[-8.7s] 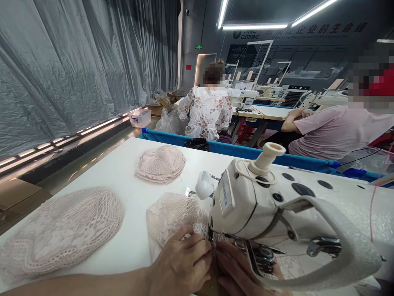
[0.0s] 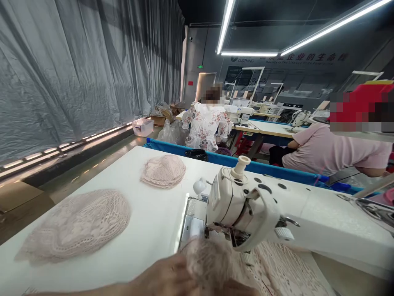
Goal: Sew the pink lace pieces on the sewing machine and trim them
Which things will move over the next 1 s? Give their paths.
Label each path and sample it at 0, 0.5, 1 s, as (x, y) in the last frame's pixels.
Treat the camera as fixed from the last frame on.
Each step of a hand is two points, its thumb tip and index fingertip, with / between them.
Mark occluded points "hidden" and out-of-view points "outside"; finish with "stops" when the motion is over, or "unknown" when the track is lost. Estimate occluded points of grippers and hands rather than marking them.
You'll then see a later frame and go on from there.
pink lace piece: (208, 265) (195, 294) (196, 284)
left hand: outside (193, 266)/(194, 265) (199, 251)/(202, 265)

